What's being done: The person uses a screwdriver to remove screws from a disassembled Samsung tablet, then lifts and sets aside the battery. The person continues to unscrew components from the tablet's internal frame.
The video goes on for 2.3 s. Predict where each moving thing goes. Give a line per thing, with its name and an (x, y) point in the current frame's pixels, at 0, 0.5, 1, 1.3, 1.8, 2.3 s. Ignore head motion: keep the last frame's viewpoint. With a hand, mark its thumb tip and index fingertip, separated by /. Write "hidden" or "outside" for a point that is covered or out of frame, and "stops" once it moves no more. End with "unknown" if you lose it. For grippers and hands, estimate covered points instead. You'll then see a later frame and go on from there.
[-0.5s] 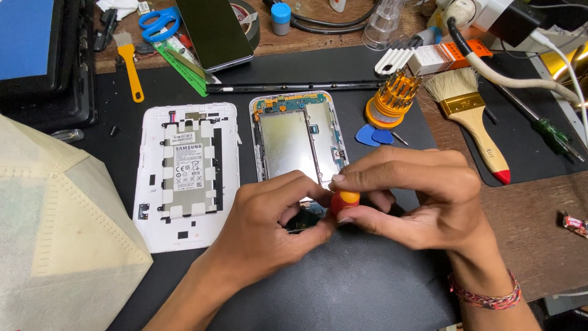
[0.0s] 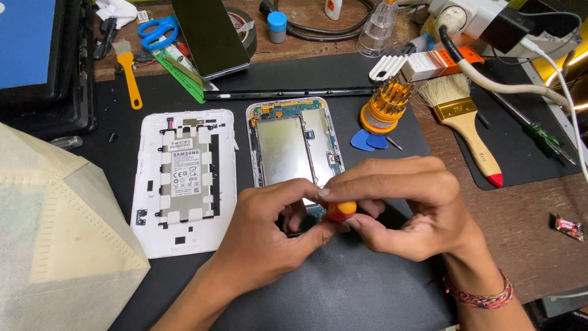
left hand: (340, 229)/(328, 206) (343, 226)/(336, 201) (343, 223)/(329, 213) (344, 227)/(336, 207) stops
right hand: (344, 218)/(324, 193) (342, 216)/(340, 187) (340, 228)/(348, 194) (348, 219)/(337, 198) (352, 226)/(354, 197) (352, 219)/(354, 193)

